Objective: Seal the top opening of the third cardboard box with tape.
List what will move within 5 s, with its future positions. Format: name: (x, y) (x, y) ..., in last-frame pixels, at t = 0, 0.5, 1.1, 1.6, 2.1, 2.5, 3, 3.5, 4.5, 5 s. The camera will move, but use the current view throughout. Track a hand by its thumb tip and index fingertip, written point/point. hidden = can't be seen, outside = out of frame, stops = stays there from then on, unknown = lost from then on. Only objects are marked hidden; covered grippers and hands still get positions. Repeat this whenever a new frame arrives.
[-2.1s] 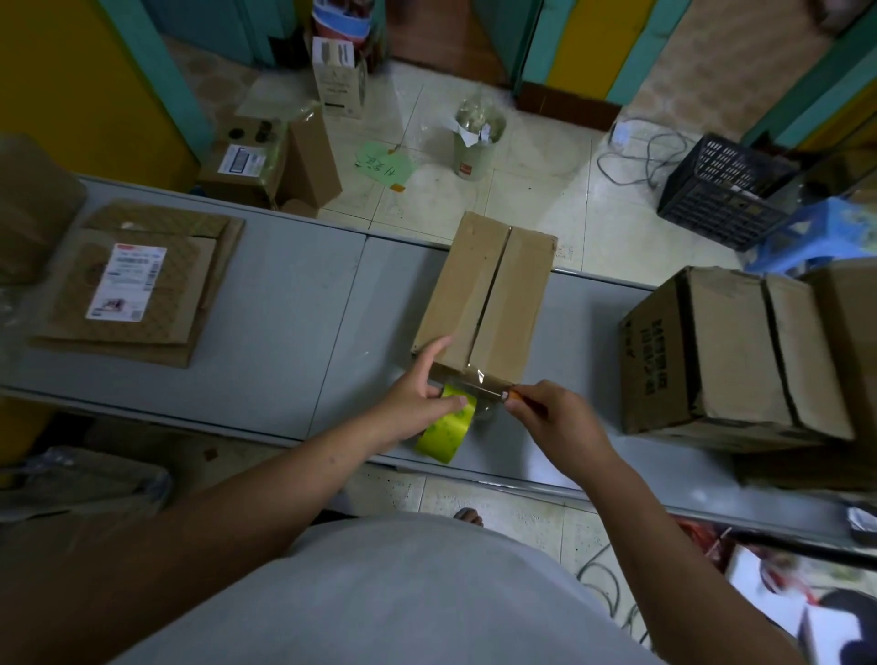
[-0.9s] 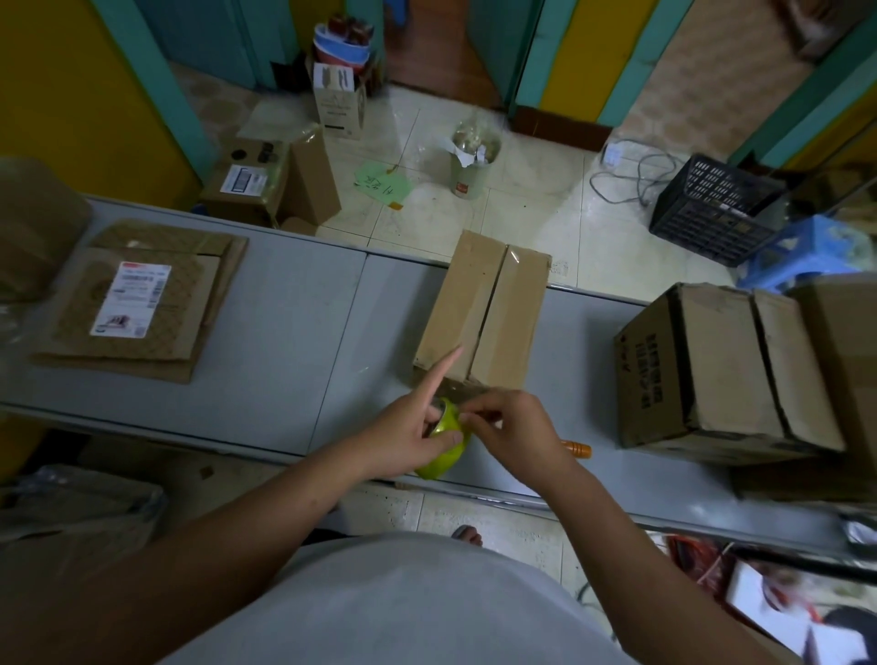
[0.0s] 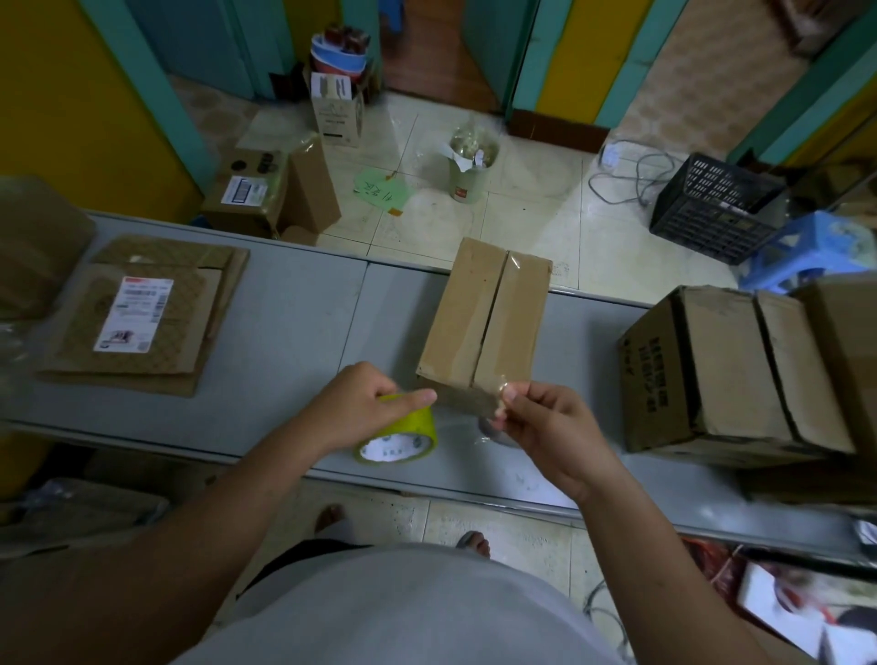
yellow-green tape roll: (397, 431) (371, 378) (367, 370) (383, 376) (386, 378) (388, 372) (365, 367) (353, 364) (346, 366) (343, 366)
curved knife with orange handle: (504, 437) (504, 437) (504, 437) (504, 437) (504, 437) (538, 459) (396, 397) (373, 377) (435, 442) (435, 442)
left hand: (436, 396)/(374, 414) (404, 361)/(355, 367) (407, 359)/(361, 348) (416, 369)/(380, 372) (418, 368)/(420, 337) (414, 367)/(453, 337) (397, 357)/(450, 334) (398, 357)/(450, 336) (381, 351)/(437, 314) (382, 408)/(405, 330)
right hand: (505, 398)/(495, 403) (542, 398)/(541, 405) (538, 408)/(537, 414) (518, 409)/(514, 421) (537, 413)/(542, 411) (562, 483)/(547, 463) (425, 450)/(430, 436) (402, 404)/(398, 408) (546, 436)/(542, 437) (511, 390)/(508, 390)

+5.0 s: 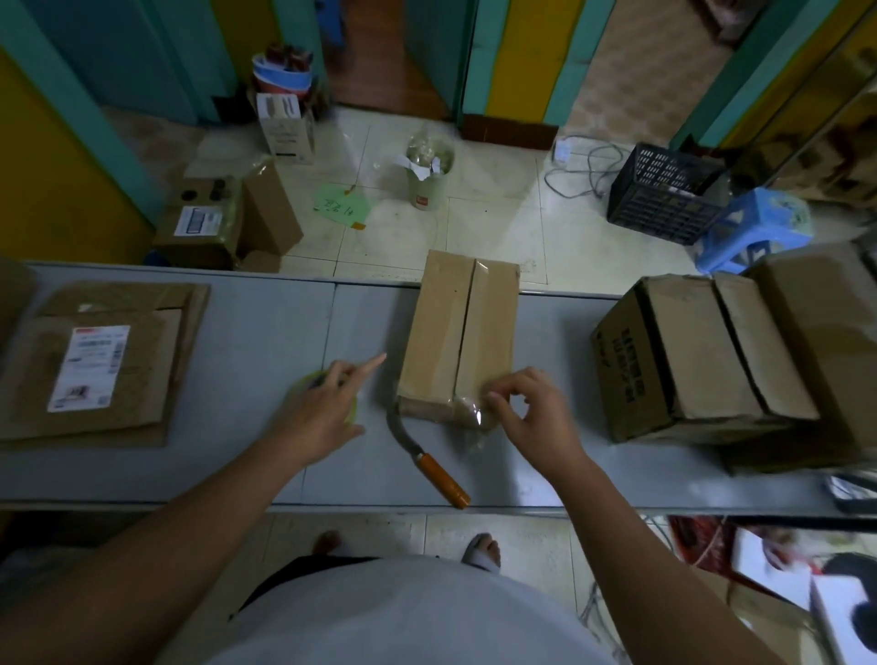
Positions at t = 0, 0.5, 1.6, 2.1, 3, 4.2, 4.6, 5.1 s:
left hand: (366, 431)/(380, 350) (439, 406)/(446, 387) (401, 398)/(393, 385) (397, 400)/(393, 405) (392, 396)/(392, 361) (367, 438)/(345, 406) (375, 395)/(358, 384) (455, 387)/(447, 387)
right hand: (493, 398)/(491, 399) (481, 412)/(482, 393) (506, 418)/(511, 414) (494, 426)/(497, 416) (506, 431)/(491, 390) (475, 418)/(486, 386) (512, 347)/(524, 325) (487, 277)/(505, 273)

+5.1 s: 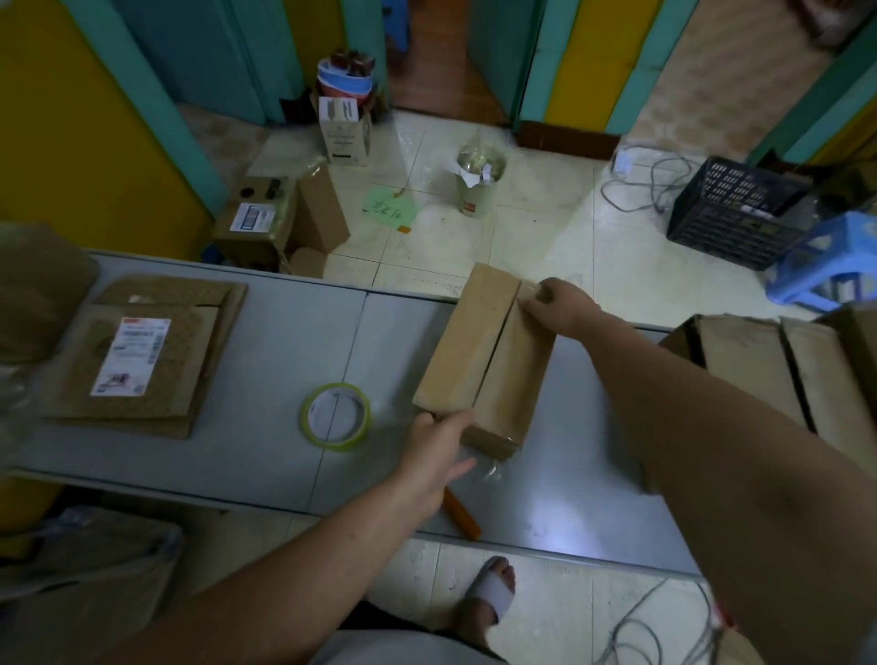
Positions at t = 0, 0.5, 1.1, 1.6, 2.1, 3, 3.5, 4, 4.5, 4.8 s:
small brown cardboard box: (488, 361) (508, 364) (511, 380) stops
yellow-green tape roll: (336, 415) (336, 415) (336, 415) (336, 415) (361, 395) (405, 403) (399, 454) (408, 452) (415, 447) (401, 455)
left hand: (472, 415)/(465, 414) (469, 308)/(464, 311) (516, 311)/(523, 280) (396, 392)/(382, 366) (362, 432)/(354, 422) (437, 413)/(379, 408) (440, 439)/(387, 441) (446, 438)/(403, 436) (448, 431)/(406, 434) (449, 435)/(394, 434)
right hand: (520, 298)/(541, 295) (567, 410)/(570, 429) (474, 462)/(476, 482) (519, 438)/(508, 456) (428, 406)/(432, 381) (533, 404)/(525, 406) (589, 450)/(586, 465) (580, 451)/(576, 461) (591, 447)/(587, 457) (591, 452)/(589, 467)

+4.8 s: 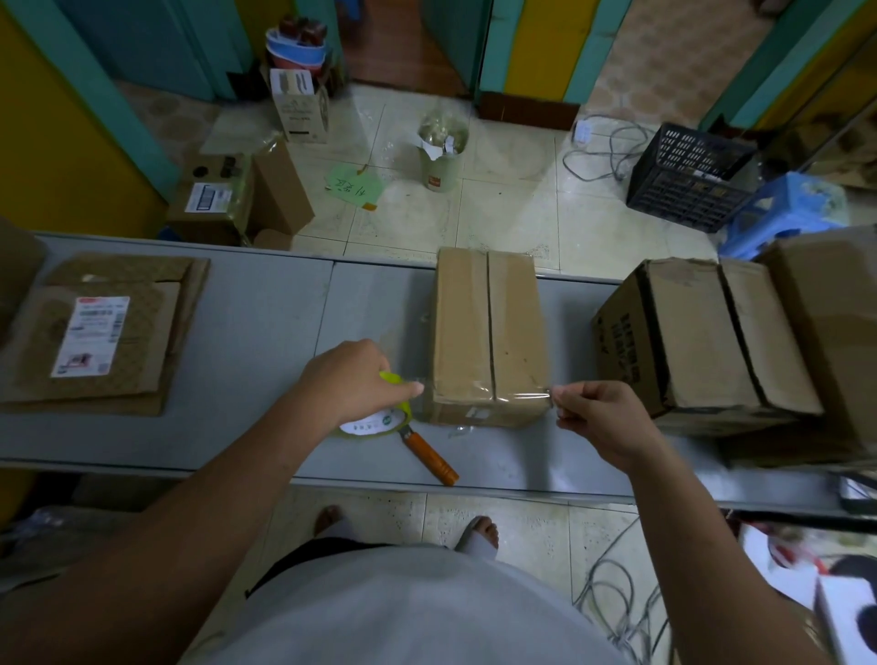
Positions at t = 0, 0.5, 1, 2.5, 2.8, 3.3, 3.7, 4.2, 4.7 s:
small brown cardboard box: (489, 336) (489, 336) (489, 336) (456, 315) stops
yellow-green tape roll: (377, 407) (376, 409) (385, 408) (415, 407) (415, 427) (413, 431) (414, 426) (402, 417) (351, 386)
curved knife with orange handle: (411, 437) (411, 437) (411, 437) (472, 482) (506, 460) (484, 442) (467, 426) (480, 457) (498, 452)
left hand: (422, 385)/(368, 388) (424, 390)/(370, 390) (425, 395)/(384, 396) (445, 399)/(462, 341) (437, 415)/(459, 344) (442, 417)/(464, 345) (445, 411)/(460, 342) (431, 407)/(460, 341) (379, 405)/(419, 345)
right hand: (556, 393)/(554, 406) (545, 400)/(547, 406) (537, 402)/(542, 418) (505, 492)/(497, 476) (539, 493)/(530, 485) (512, 466)/(504, 475) (489, 440)/(486, 471) (508, 472)/(507, 503) (535, 472)/(529, 447)

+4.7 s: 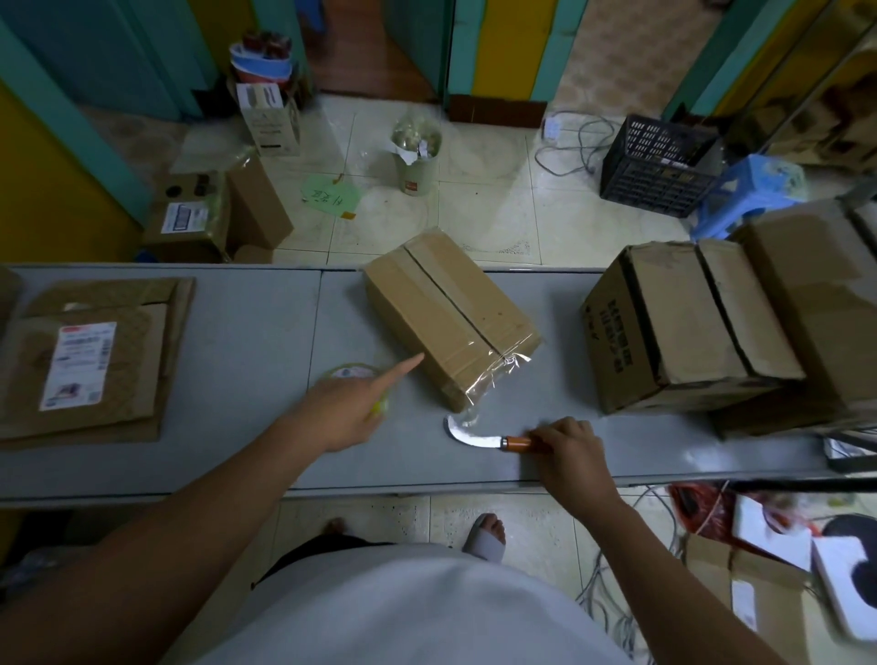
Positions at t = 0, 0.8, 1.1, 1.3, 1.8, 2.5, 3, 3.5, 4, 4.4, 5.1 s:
small brown cardboard box: (451, 315) (461, 301) (452, 303) (452, 302) (449, 301) (449, 301) (448, 292) (455, 284) stops
left hand: (380, 409)/(417, 346) (433, 346)/(427, 310) (420, 368)/(426, 344) (422, 370)/(425, 345) (415, 363)/(422, 342) (391, 363)/(383, 341) (396, 359)/(383, 343) (391, 349)/(371, 327) (390, 333)/(391, 309) (393, 333)/(388, 305) (420, 354)/(436, 309)
right hand: (539, 461)/(530, 437) (499, 353)/(497, 330) (477, 364)/(480, 345) (479, 374)/(480, 349) (489, 376)/(482, 342) (502, 379)/(508, 368) (480, 387)/(485, 357) (498, 369)/(498, 362) (461, 345)/(457, 308) (464, 351)/(457, 319) (466, 359)/(456, 319)

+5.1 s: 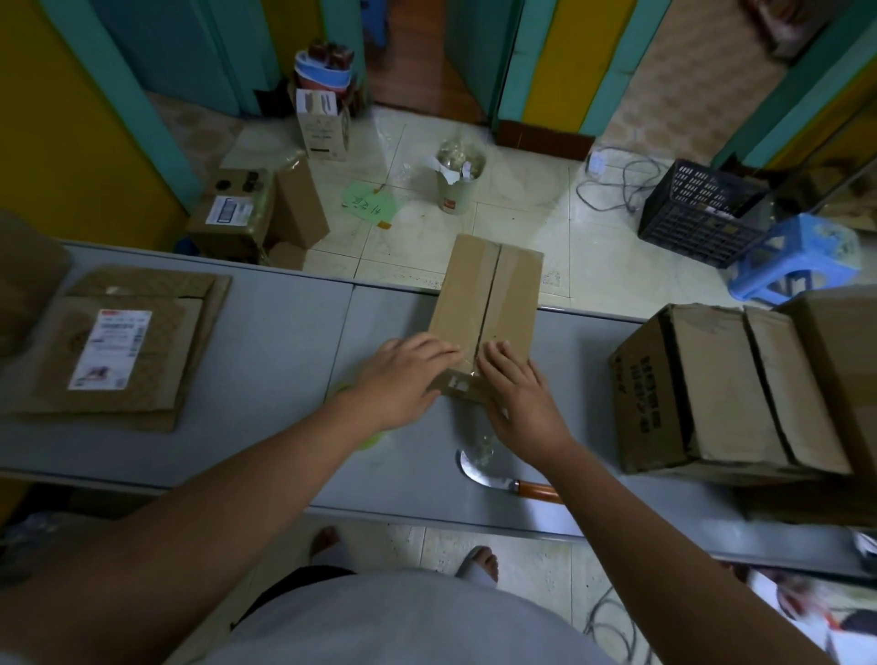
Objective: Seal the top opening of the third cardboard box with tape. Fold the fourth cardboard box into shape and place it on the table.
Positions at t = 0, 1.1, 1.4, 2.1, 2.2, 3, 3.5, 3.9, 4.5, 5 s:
small brown cardboard box: (485, 317) (482, 317) (481, 317) (472, 312) (462, 309) (536, 359) (588, 381) (584, 380) (506, 352) hidden
left hand: (442, 386)/(464, 342) (451, 345)/(429, 332) (445, 325)/(440, 302) (470, 285)/(446, 279) (473, 300)/(425, 262) (510, 354)/(502, 334) (565, 397)/(547, 364) (545, 379)/(528, 334) (139, 359)/(118, 332) (78, 399)/(50, 390)
right hand: (488, 397)/(483, 354) (520, 338)/(544, 326) (525, 322)/(526, 314) (479, 323)/(497, 287) (467, 323)/(477, 291) (581, 396)/(570, 368) (615, 442)/(635, 412) (600, 401)/(619, 374) (203, 330)/(208, 281) (132, 343)/(194, 306)

